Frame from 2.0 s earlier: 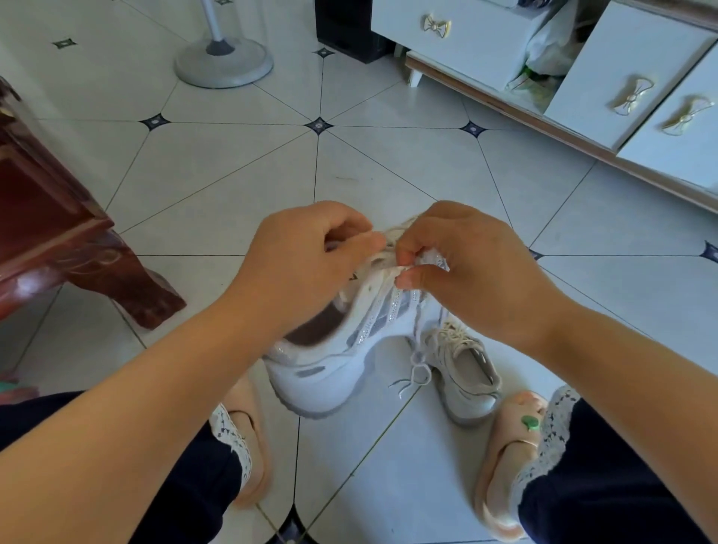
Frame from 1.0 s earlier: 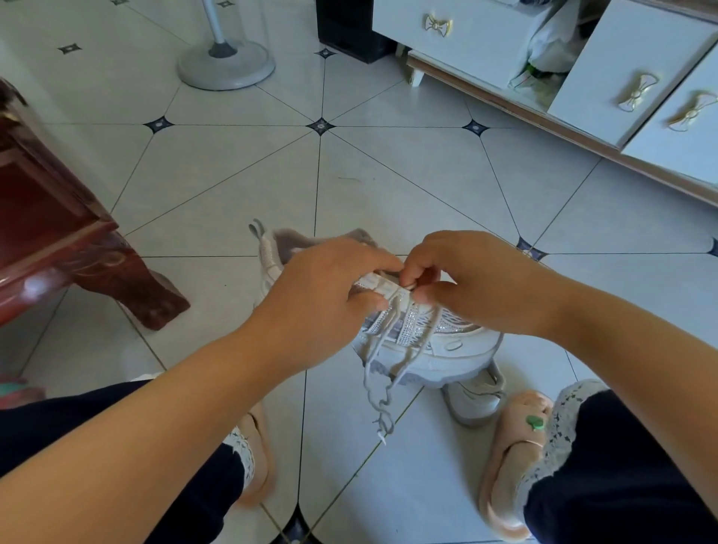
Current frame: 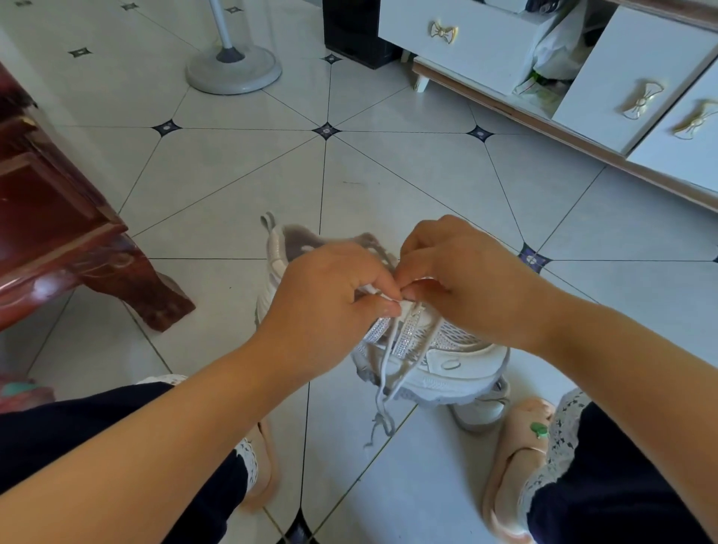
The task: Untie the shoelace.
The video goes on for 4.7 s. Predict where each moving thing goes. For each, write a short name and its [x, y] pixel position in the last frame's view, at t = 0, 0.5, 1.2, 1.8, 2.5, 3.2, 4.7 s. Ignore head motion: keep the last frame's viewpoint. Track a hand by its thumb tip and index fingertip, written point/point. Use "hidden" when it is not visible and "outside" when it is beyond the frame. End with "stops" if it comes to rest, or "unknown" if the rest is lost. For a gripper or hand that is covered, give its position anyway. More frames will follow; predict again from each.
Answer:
white sneaker: [390, 325] [383, 318] [379, 322] [367, 302] [346, 365] [352, 373] [353, 376]
white shoelace: [398, 353] [403, 352] [410, 330] [402, 304] [381, 365] [371, 340] [343, 345]
left hand: [396, 304]/[399, 295] [387, 289]/[391, 281] [390, 295]/[389, 288] [369, 268]/[367, 262] [361, 375]/[362, 376] [347, 361]/[341, 351] [351, 359]/[340, 348]
right hand: [399, 287]/[385, 292] [402, 272]/[378, 270] [391, 281]/[376, 281] [431, 261]/[429, 224] [371, 333]/[370, 314] [360, 336]/[353, 320] [353, 352]/[353, 344]

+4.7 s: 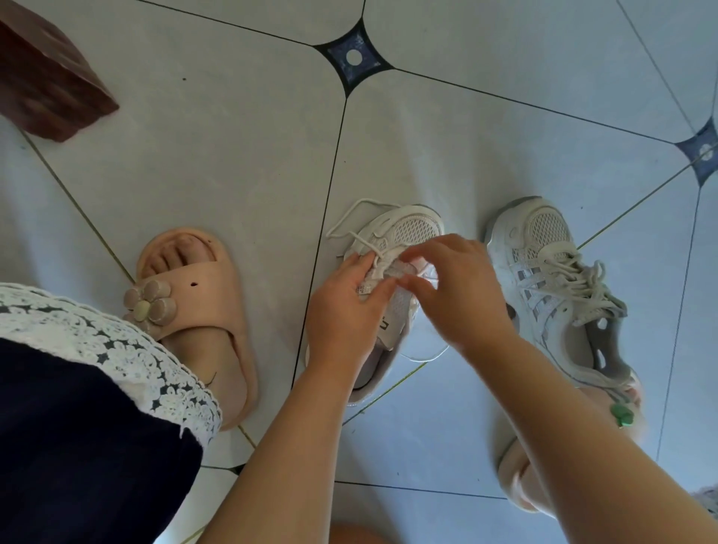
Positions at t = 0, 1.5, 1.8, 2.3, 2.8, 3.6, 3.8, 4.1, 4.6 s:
white sneaker: [387, 301] [390, 300] [385, 307] [391, 298] [397, 303] [387, 291] [401, 293] [402, 297] [396, 303]
white shoelace: [381, 249] [406, 244] [386, 274] [460, 235] [522, 218] [424, 244] [435, 246] [436, 221] [439, 193]
left hand: [391, 275]/[373, 247] [384, 272]/[373, 250] [377, 274]/[371, 251] [384, 267]/[377, 252] [388, 277]/[379, 258] [360, 269]/[370, 262] [374, 271]/[381, 257] [382, 267]/[385, 261] [382, 262]/[385, 264]
right hand: [398, 267]/[399, 250] [440, 251]/[435, 235] [377, 278]/[389, 266] [487, 206]/[494, 219] [575, 121]/[571, 132] [438, 244]/[444, 247] [446, 256]/[446, 261] [426, 245]/[424, 225] [389, 253]/[398, 249]

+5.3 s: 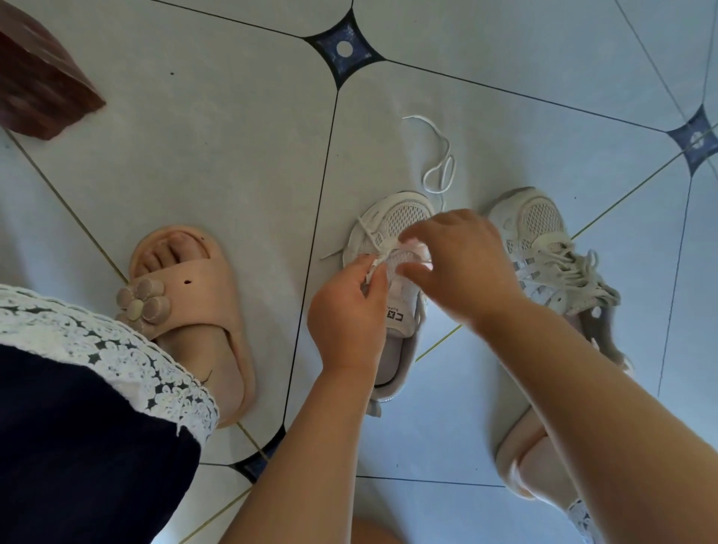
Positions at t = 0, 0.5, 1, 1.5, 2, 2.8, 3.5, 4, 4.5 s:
white sneaker: [396, 294] [391, 297] [385, 257] [385, 259] [370, 257] [368, 257] [374, 262] [379, 318] [379, 318]
white sneaker: [555, 278] [555, 278] [555, 278] [555, 278] [555, 278] [555, 278] [555, 278] [547, 309] [481, 396]
white shoelace: [435, 196] [489, 210] [438, 188] [437, 185] [521, 176] [645, 103] [486, 282] stops
white shoelace: [572, 271] [572, 271] [572, 271] [572, 271] [572, 271] [572, 271] [572, 271] [572, 271] [480, 358]
left hand: [377, 261]/[375, 250] [366, 271]/[373, 264] [436, 288]/[414, 284] [408, 286]/[405, 291] [387, 275]/[381, 268] [382, 278]/[380, 269] [411, 304]/[417, 283] [498, 352]/[508, 327] [466, 362]/[492, 359]
right hand: [399, 254]/[400, 228] [641, 66]/[622, 75] [440, 264]/[435, 265] [427, 261]/[417, 261] [632, 148]/[643, 121] [662, 51]/[652, 64] [536, 329]/[514, 317] [577, 362]/[582, 325] [519, 395]/[513, 367]

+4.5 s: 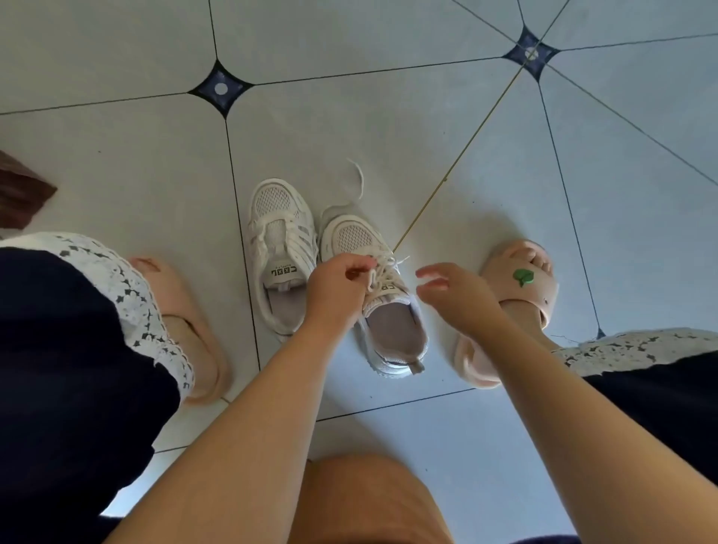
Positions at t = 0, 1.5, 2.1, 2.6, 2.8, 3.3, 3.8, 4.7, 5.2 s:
white sneaker: [376, 294] [376, 294] [376, 294] [375, 291] [379, 289] [385, 290] [382, 280] [378, 296] [381, 295]
white shoelace: [381, 273] [385, 264] [367, 228] [382, 260] [390, 262] [425, 248] [403, 259] [385, 269] [390, 269]
left hand: [366, 276]/[377, 264] [335, 288]/[353, 259] [337, 159]/[341, 115] [381, 279]/[373, 261] [388, 288]/[380, 268] [384, 292]/[366, 276] [408, 296]/[398, 276] [376, 284]/[368, 256] [374, 293]/[368, 259]
right hand: [416, 288]/[412, 272] [467, 158]/[461, 178] [396, 276]/[385, 267] [394, 272]/[389, 269] [405, 276]/[403, 273] [482, 202]/[497, 183] [401, 286]/[402, 284] [393, 275]/[387, 276] [406, 281]/[400, 283]

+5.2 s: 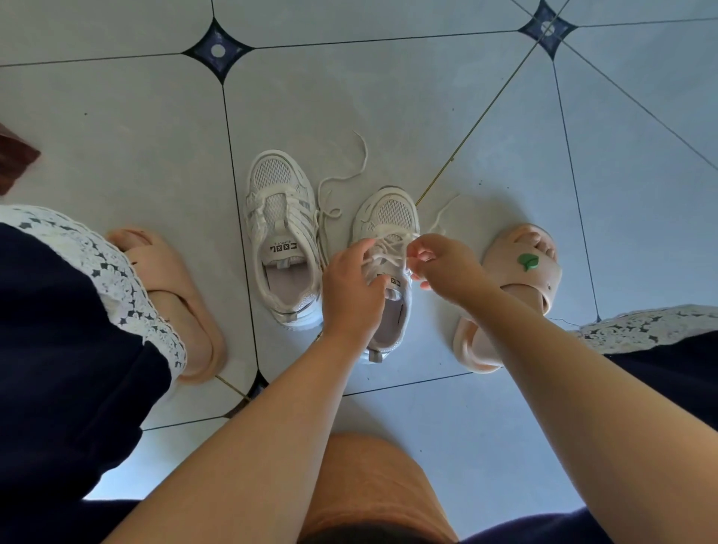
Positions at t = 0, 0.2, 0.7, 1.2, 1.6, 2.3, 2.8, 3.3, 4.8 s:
white sneaker: [386, 275] [392, 278] [404, 281] [411, 281] [408, 291] [390, 289] [386, 293] [394, 292] [394, 287]
white shoelace: [395, 249] [397, 255] [412, 256] [427, 261] [432, 271] [417, 259] [383, 271] [411, 269] [418, 264]
left hand: [378, 272]/[373, 238] [365, 268]/[361, 231] [391, 271]/[389, 264] [389, 273]/[389, 270] [383, 282]/[382, 279] [368, 275]/[365, 275] [370, 274]/[370, 274] [373, 280]/[376, 279] [374, 273]/[378, 277]
right hand: [411, 261]/[406, 263] [419, 259]/[410, 257] [417, 267]/[422, 263] [453, 256]/[444, 255] [471, 214]/[455, 233] [472, 290]/[462, 275] [391, 258]/[375, 259] [437, 249]/[421, 234] [460, 189]/[468, 156]

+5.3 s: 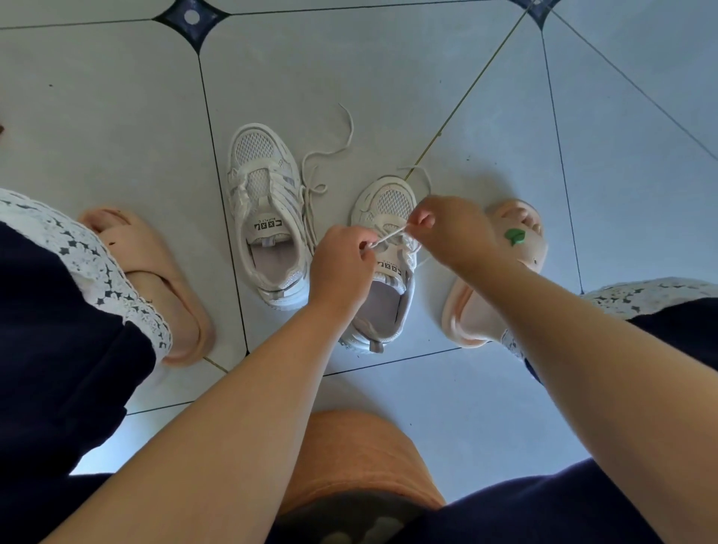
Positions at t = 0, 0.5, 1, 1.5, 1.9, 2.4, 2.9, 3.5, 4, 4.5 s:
white shoelace: [395, 233] [406, 208] [381, 232] [389, 235] [397, 233] [396, 240] [414, 240] [437, 219] [395, 233] [374, 234]
left hand: [367, 243]/[375, 234] [355, 251]/[366, 240] [360, 254]/[363, 240] [357, 251]/[364, 238] [353, 246]/[362, 238] [408, 247]/[386, 236] [377, 267]/[375, 237] [385, 263]/[383, 231] [393, 257]/[379, 239] [373, 260]/[370, 244]
right hand: [406, 222]/[406, 222] [448, 141]/[465, 126] [396, 258]/[389, 251] [415, 235]/[407, 233] [418, 223]/[413, 223] [409, 255]/[406, 245] [456, 212]/[441, 212] [485, 151]/[490, 166] [442, 240]/[435, 202] [380, 246]/[381, 240]

